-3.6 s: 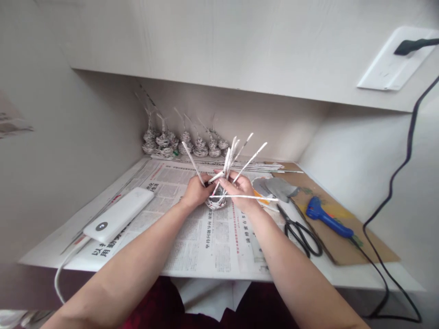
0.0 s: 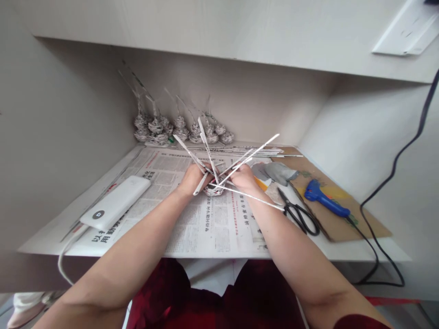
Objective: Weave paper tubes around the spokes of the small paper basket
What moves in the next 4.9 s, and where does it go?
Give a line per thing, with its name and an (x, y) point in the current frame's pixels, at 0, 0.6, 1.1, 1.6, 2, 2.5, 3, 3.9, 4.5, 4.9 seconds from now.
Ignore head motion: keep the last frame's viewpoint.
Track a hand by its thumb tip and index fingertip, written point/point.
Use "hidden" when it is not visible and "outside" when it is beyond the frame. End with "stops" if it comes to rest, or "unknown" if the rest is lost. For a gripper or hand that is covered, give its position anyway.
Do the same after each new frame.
left hand: (213, 175)/(219, 175) (209, 175)/(216, 173) (210, 175)/(211, 175) (213, 171)/(212, 175) (215, 163)/(214, 175) (216, 172)/(216, 164) (214, 170)/(215, 162) (213, 168)/(213, 167) stops
right hand: (227, 171)/(226, 170) (223, 169)/(219, 165) (232, 154)/(224, 144) (220, 173)/(220, 173) (218, 171)/(219, 168) (223, 161)/(225, 163) (222, 167)/(222, 166) (225, 171)/(222, 171) stops

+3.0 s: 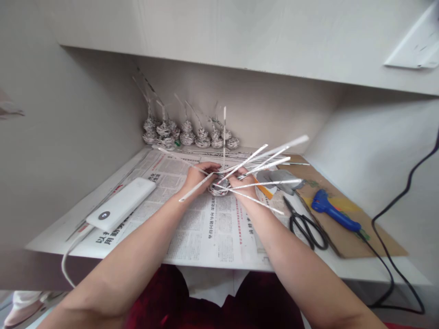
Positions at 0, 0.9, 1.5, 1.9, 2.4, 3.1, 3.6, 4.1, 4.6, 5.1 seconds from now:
right hand: (227, 173)/(227, 172) (230, 177)/(227, 176) (228, 176)/(227, 176) (227, 177)/(226, 177) (224, 177)/(224, 175) stops

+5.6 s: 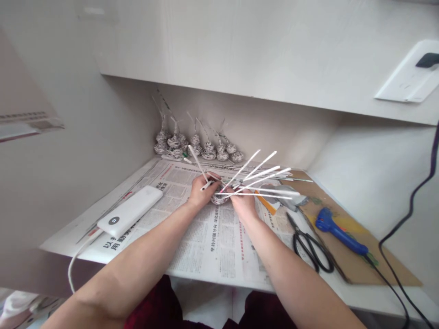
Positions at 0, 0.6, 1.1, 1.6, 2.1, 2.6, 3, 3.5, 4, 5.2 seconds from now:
left hand: (219, 183)/(220, 180) (218, 185)/(221, 182) (219, 190)/(226, 187) (217, 190)/(225, 187) (219, 191)/(226, 190) (217, 191)/(222, 191) (219, 191)/(223, 190) (221, 192)/(224, 191) (221, 193)/(227, 192) (222, 193)/(222, 192)
right hand: (227, 186)/(230, 189) (230, 190)/(223, 185) (233, 190)/(230, 190) (234, 189)/(229, 186) (236, 190)/(229, 187) (228, 193)/(224, 189) (227, 191)/(223, 183) (224, 192)/(224, 187) (231, 197)/(230, 194) (224, 192)/(226, 192)

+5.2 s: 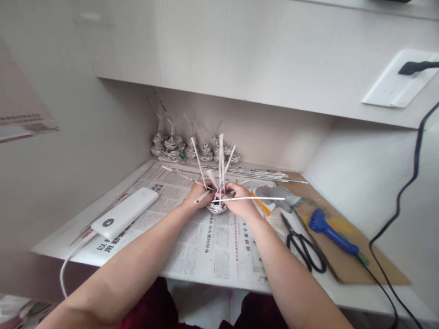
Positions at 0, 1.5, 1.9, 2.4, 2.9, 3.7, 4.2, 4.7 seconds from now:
left hand: (218, 194)/(218, 194) (222, 194)/(220, 195) (222, 194)/(223, 195) (220, 196)/(223, 197) (219, 194)/(224, 187) (219, 193)/(223, 191) stops
right hand: (220, 194)/(221, 193) (228, 188)/(224, 185) (229, 194)/(222, 188) (230, 192)/(227, 185) (225, 189)/(224, 189) (231, 185)/(235, 182) (231, 188)/(230, 189) (227, 189)/(225, 188)

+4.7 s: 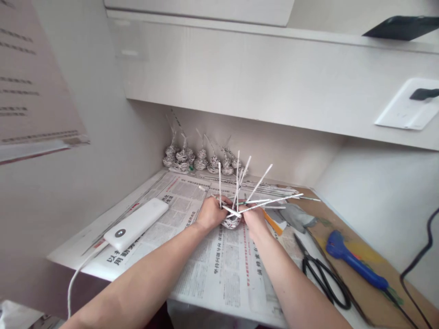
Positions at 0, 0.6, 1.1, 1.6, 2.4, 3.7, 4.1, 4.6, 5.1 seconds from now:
small woven paper basket with long spokes: (232, 219) (230, 218) (228, 219) (221, 209) (220, 212) (226, 214) (227, 216) (225, 216) (223, 214)
left hand: (227, 207)/(233, 205) (229, 206)/(232, 204) (227, 207)/(232, 203) (218, 199)/(221, 198) (218, 201)/(221, 198) (226, 201)/(224, 203) (230, 202)/(226, 204) (224, 201)/(225, 202) (221, 204)/(223, 202)
right hand: (236, 204)/(234, 202) (235, 205)/(234, 201) (233, 205)/(233, 199) (242, 198)/(246, 190) (232, 206)/(228, 200) (236, 209)/(233, 208) (233, 204)/(233, 203) (236, 206)/(233, 207) (232, 209)/(230, 209)

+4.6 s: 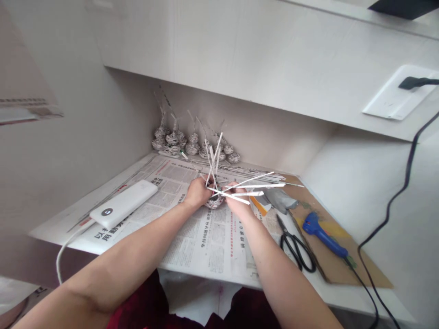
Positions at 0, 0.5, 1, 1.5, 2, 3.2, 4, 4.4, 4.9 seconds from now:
left hand: (214, 185)/(214, 186) (210, 187)/(213, 185) (217, 185)/(220, 185) (216, 194)/(221, 187) (219, 191)/(218, 190) (222, 191)/(223, 181) (219, 192)/(220, 191) stops
right hand: (225, 189)/(222, 191) (221, 192)/(219, 192) (222, 188)/(222, 193) (227, 188)/(227, 192) (223, 190)/(223, 193) (220, 187)/(220, 192) (229, 181)/(227, 187) (232, 179)/(230, 188) (234, 180)/(236, 179)

